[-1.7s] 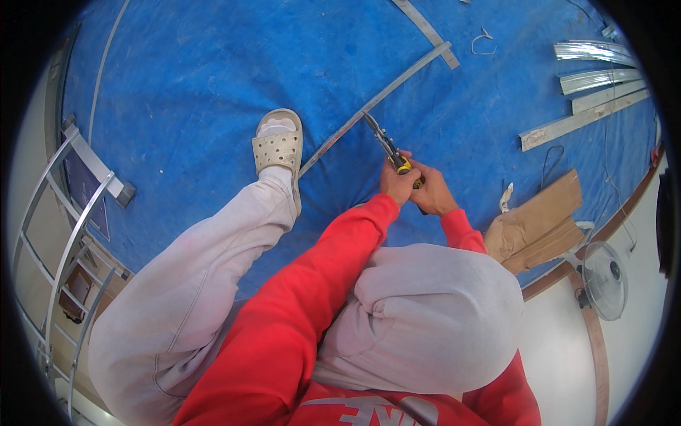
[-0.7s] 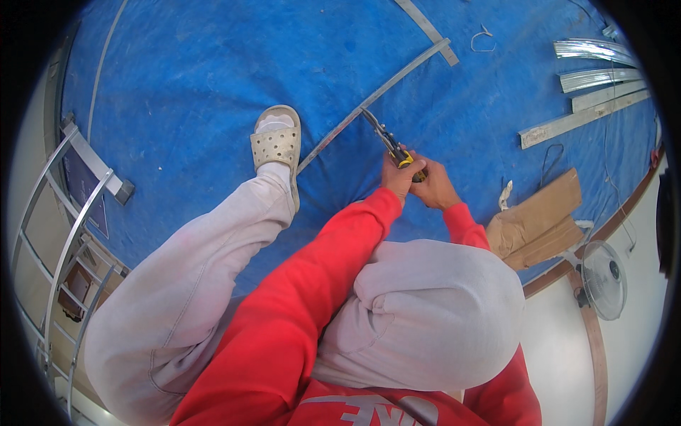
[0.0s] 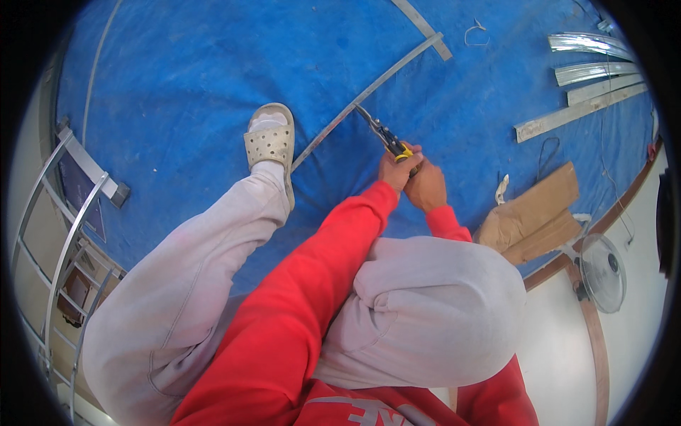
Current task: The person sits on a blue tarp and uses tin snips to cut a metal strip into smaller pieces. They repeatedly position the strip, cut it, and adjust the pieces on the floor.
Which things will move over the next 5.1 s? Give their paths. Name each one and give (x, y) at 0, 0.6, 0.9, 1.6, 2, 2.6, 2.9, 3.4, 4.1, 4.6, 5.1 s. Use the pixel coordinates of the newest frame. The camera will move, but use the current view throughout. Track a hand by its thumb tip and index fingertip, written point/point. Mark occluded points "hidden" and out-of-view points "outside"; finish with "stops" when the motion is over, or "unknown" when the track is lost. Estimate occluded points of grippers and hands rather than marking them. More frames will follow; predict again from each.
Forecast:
yellow and black tin snips: (389, 141) (387, 140) (390, 141) (388, 140) (387, 141) (427, 153) (431, 143) (426, 153) stops
short galvanized metal strip: (362, 97) (362, 97) (362, 97) (362, 97) (362, 97) (362, 97) (377, 74) (386, 88) (403, 89) stops
left hand: (420, 154)/(413, 146) (421, 149)/(415, 151) (424, 161)/(415, 148) (420, 160)/(416, 156) (417, 161)/(414, 154) (418, 170)/(401, 160) (349, 115)/(339, 101) (347, 120)/(349, 109) (349, 116)/(349, 116) (351, 122)/(347, 112) (354, 120)/(352, 113)
right hand: (401, 168)/(413, 163) (402, 170)/(410, 160) (402, 171)/(410, 165) (400, 169)/(406, 165) (395, 178)/(398, 160) (419, 190)/(441, 170) (419, 173)/(455, 159) (409, 75)/(441, 73) (424, 68)/(427, 71) (420, 63)/(426, 60) (419, 109)/(448, 105)

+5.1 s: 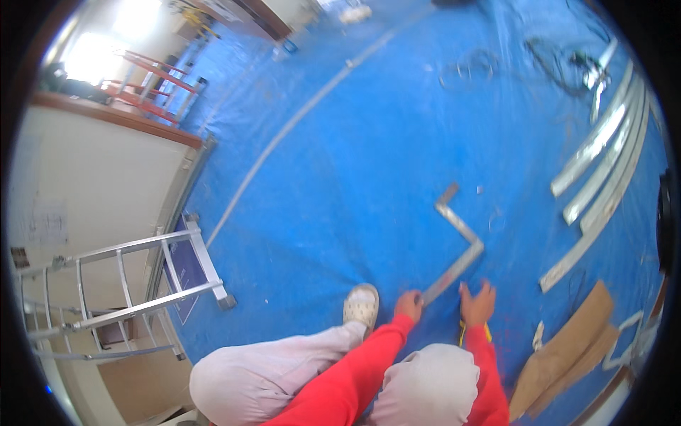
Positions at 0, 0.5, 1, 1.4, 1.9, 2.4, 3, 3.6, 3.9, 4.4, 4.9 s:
yellow and black tin snips: (464, 323) (469, 310) (473, 307) (507, 247) (430, 208) (422, 198) (419, 212) (409, 207) (419, 205) (425, 205) (414, 195)
short galvanized metal strip: (449, 277) (446, 277) (454, 271) (426, 286) stops
left hand: (421, 301)/(420, 295) (420, 288)/(415, 282) (444, 270)/(440, 265) (483, 267)/(492, 255) (491, 236)/(495, 219) (470, 254)/(471, 210) (465, 262)/(466, 213) (466, 256)/(459, 209) (470, 252)/(458, 218) (467, 263)/(469, 225) (465, 264)/(464, 229)
right hand: (463, 288)/(485, 281) (457, 306)/(479, 297) (464, 315)/(479, 313) (498, 294)/(513, 278) (470, 268)/(489, 230) (449, 271)/(491, 216) (442, 282)/(467, 234) (432, 282)/(452, 226) (433, 285)/(454, 232) (443, 296)/(473, 250) (454, 210)/(450, 182)

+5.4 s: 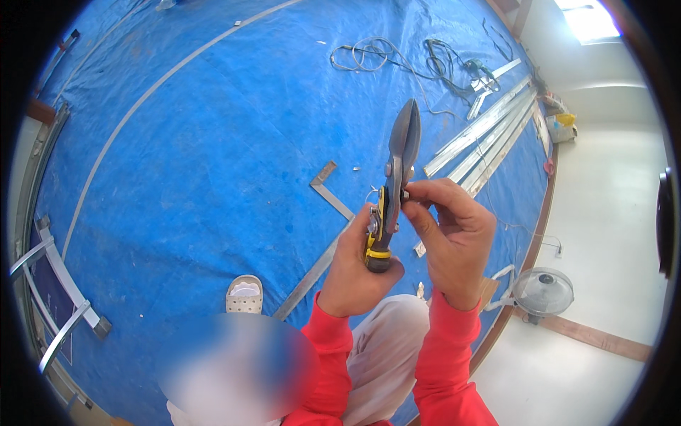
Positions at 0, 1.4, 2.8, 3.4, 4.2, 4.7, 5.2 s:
yellow and black tin snips: (392, 195) (386, 221) (417, 228) (413, 229) (415, 232) (410, 227) (403, 228)
left hand: (396, 263)/(387, 214) (373, 280)/(375, 244) (395, 300)/(402, 254) (392, 298)/(398, 250) (394, 301)/(398, 251) (394, 301)/(404, 249) (395, 301)/(404, 254)
right hand: (403, 206)/(407, 188) (396, 216)/(384, 228) (424, 248)/(434, 238) (422, 251)/(431, 258) (425, 244)/(431, 251) (425, 245)/(432, 234) (421, 244)/(422, 252)

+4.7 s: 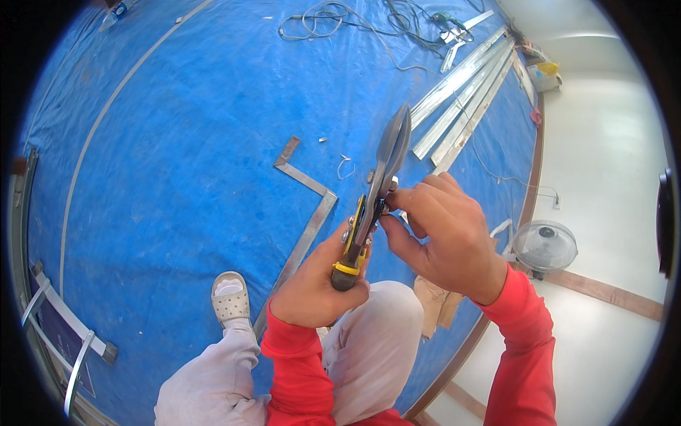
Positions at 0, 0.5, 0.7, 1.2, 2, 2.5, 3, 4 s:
yellow and black tin snips: (372, 199) (365, 201) (362, 197) (376, 204) (394, 221) (379, 211) (369, 211) (283, 204)
left hand: (365, 290)/(370, 227) (366, 289)/(371, 232) (365, 291)/(371, 240) (365, 291)/(365, 227) (369, 295)/(374, 244) (368, 291)/(364, 231) (367, 292)/(371, 239) (300, 246)/(290, 217)
right hand: (386, 223)/(392, 209) (377, 224)/(382, 233) (375, 231)/(387, 214) (382, 223)/(400, 222) (397, 234)/(406, 237) (393, 223)/(395, 243) (378, 226)/(388, 217) (336, 317)/(342, 311)

